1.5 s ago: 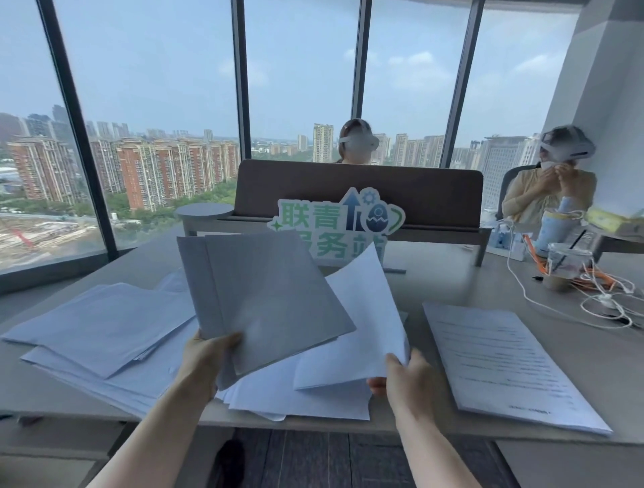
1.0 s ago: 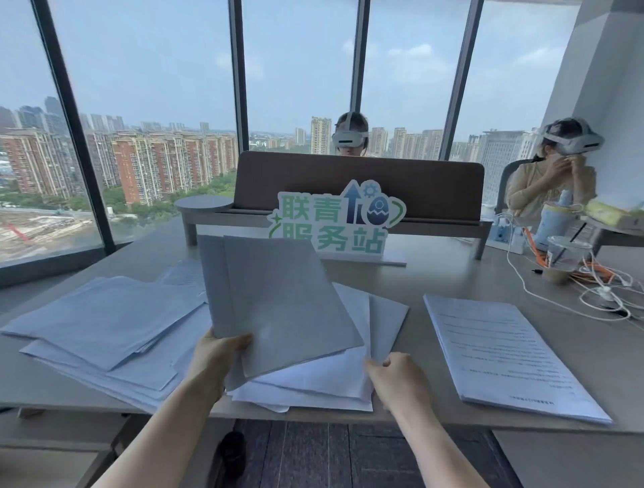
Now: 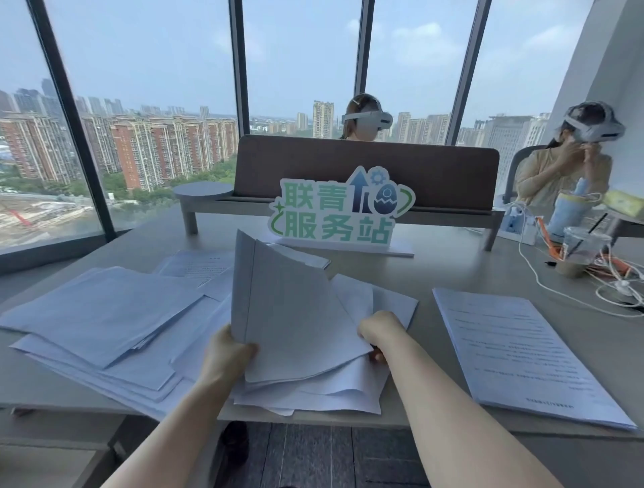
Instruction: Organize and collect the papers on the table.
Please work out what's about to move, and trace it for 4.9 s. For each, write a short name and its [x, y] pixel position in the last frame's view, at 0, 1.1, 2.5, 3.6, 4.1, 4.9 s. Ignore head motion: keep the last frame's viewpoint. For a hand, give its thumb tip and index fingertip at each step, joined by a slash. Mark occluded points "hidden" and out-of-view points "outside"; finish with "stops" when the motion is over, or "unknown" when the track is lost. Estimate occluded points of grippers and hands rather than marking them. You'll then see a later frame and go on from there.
blank white paper bundle: [292, 314] [306, 332] [317, 283] [451, 307] [497, 347] [504, 347]
left hand: [252, 354]/[257, 339] [262, 348]/[257, 335] [293, 320]/[286, 310] [433, 311]/[429, 300] [472, 339]/[472, 338] [411, 324]/[403, 313]
right hand: [366, 330]/[368, 335] [370, 328]/[370, 327] [354, 302]/[358, 294] [509, 304]/[517, 298] [554, 345]/[555, 341] [461, 324]/[465, 310]

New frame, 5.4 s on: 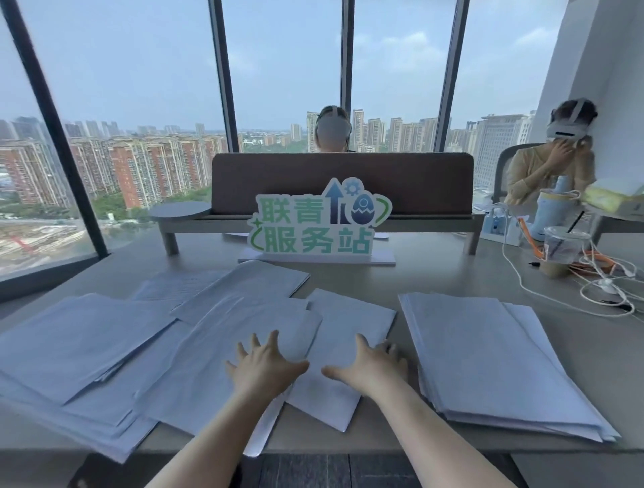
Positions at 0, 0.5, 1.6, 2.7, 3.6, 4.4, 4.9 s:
creased white paper sheets: [226, 357] [252, 375] [251, 368] [256, 367] [267, 412] hidden hidden
smooth blank white sheets: [340, 347] [332, 346] [324, 289] [346, 236] [260, 347] [278, 320] [326, 327]
left hand: [304, 359]/[274, 328] [239, 355]/[197, 342] [208, 360]/[189, 349] [207, 368]/[200, 359] [225, 347]/[220, 348] [229, 316]/[237, 317] [265, 337]/[245, 318]
right hand: [321, 368]/[361, 334] [320, 370]/[351, 330] [360, 312]/[376, 278] [373, 282]/[384, 258] [313, 353]/[304, 337] [322, 330]/[321, 322] [371, 331]/[363, 328]

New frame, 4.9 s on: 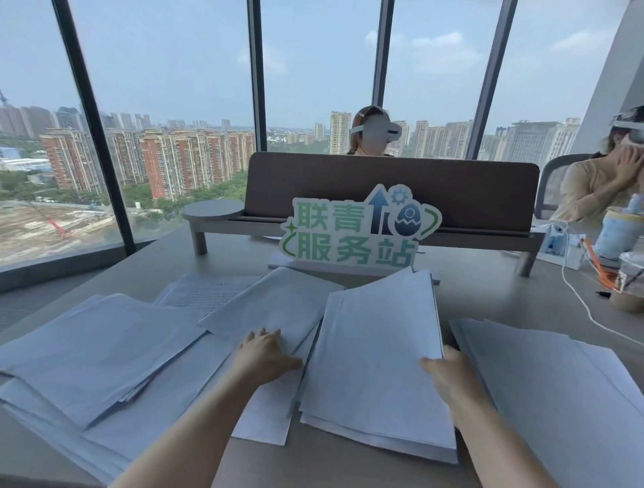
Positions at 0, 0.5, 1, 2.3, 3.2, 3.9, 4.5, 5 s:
smooth blank white sheets: [380, 362] [380, 364] [378, 377] hidden hidden hidden hidden hidden
thin set of white sheets: [274, 305] [276, 303] [325, 319] [380, 375] hidden hidden hidden hidden
plain white paper sheets: [270, 408] [270, 408] [270, 408] [276, 335] [351, 353] [371, 385] [400, 316] [450, 324]
left hand: [302, 361]/[279, 335] [271, 344]/[271, 341] [311, 333]/[314, 345] [293, 376]/[285, 375] [333, 342]/[330, 346] [402, 391]/[421, 398] [352, 303]/[329, 302] unknown
right hand: [425, 366]/[417, 362] [427, 373]/[417, 364] [425, 381]/[411, 372] [432, 388]/[423, 374] [431, 390]/[421, 382] [414, 391]/[416, 385] [448, 346]/[439, 323] unknown

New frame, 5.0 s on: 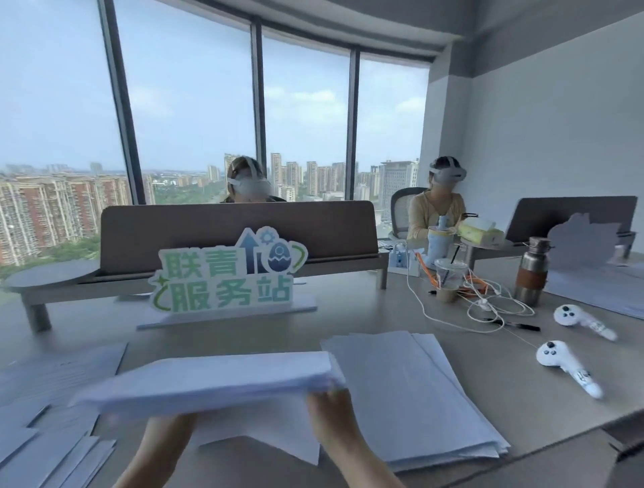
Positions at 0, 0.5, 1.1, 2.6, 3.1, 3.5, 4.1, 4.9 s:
plain white paper sheets: [283, 346] [330, 341] [408, 369] [269, 397] stops
fanned pile of white papers: [40, 448] [40, 448] [40, 448] [40, 448] [40, 448] [40, 448] outside outside

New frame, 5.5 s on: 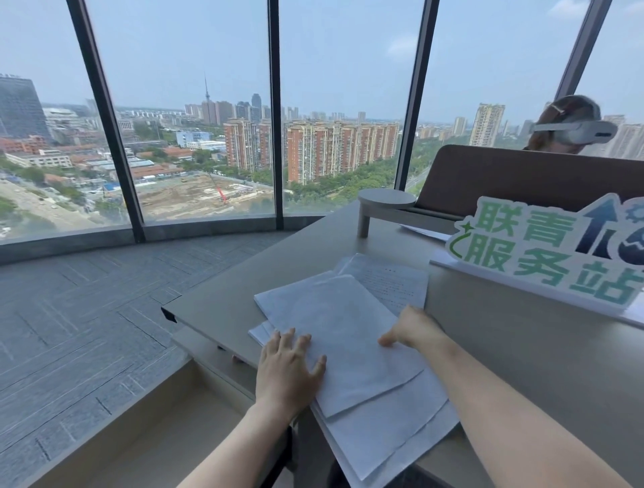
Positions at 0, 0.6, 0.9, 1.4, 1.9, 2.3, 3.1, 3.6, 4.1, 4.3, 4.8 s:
fanned pile of white papers: [347, 347] [343, 352] [346, 350] [364, 292] [401, 297] [461, 320] [498, 361] [496, 362] [509, 373] [535, 387] [534, 473]
bundle of printed pages: [390, 282] [390, 282] [390, 282] [390, 282] [390, 282] [390, 282] [373, 306] [379, 307] [384, 267] [437, 288] [546, 369]
left hand: [323, 352]/[308, 328] [325, 352]/[310, 329] [323, 351]/[306, 328] [323, 310]/[298, 310] [362, 300]/[363, 287] [398, 301]/[407, 302] [357, 315]/[314, 305] [346, 312]/[338, 308] [347, 281]/[337, 274] [389, 300]/[383, 296] [493, 375]/[484, 366]
right hand: [376, 345]/[400, 329] [377, 341]/[398, 328] [383, 342]/[392, 332] [402, 302]/[406, 286] [457, 302]/[459, 288] [520, 341]/[513, 323] [554, 376]/[552, 362] [560, 381]/[556, 369] [577, 392]/[571, 379] [594, 403]/[582, 386] outside/[636, 402]

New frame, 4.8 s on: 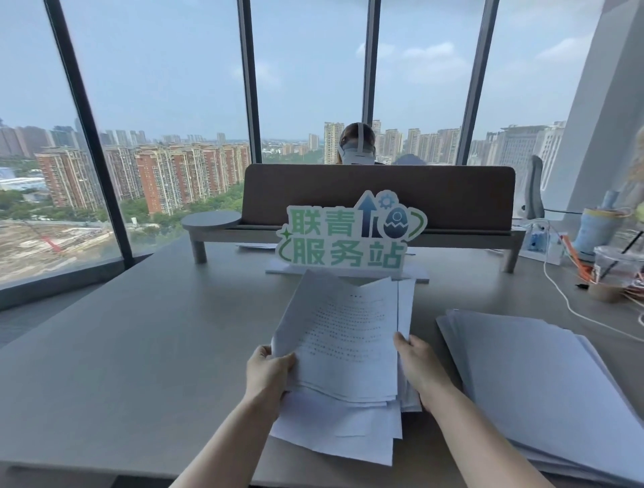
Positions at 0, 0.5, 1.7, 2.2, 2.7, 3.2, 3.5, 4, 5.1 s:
bundle of printed pages: [342, 337] [359, 348] [385, 301] [463, 306] [577, 362] [600, 387] [597, 388] [593, 393] [594, 362]
left hand: [295, 360]/[288, 355] [308, 370]/[296, 368] [330, 329]/[317, 316] [383, 319]/[379, 307] [484, 354]/[476, 348] [500, 367]/[484, 370] [482, 365]/[480, 354] [478, 369]/[477, 355] [455, 343]/[421, 326]
right hand: [395, 332]/[383, 341] [392, 370]/[388, 355] [404, 318]/[403, 306] [469, 309]/[470, 301] [572, 357]/[577, 348] [599, 388]/[607, 390] [603, 385]/[622, 385] [581, 382]/[595, 387] [577, 354]/[573, 320]

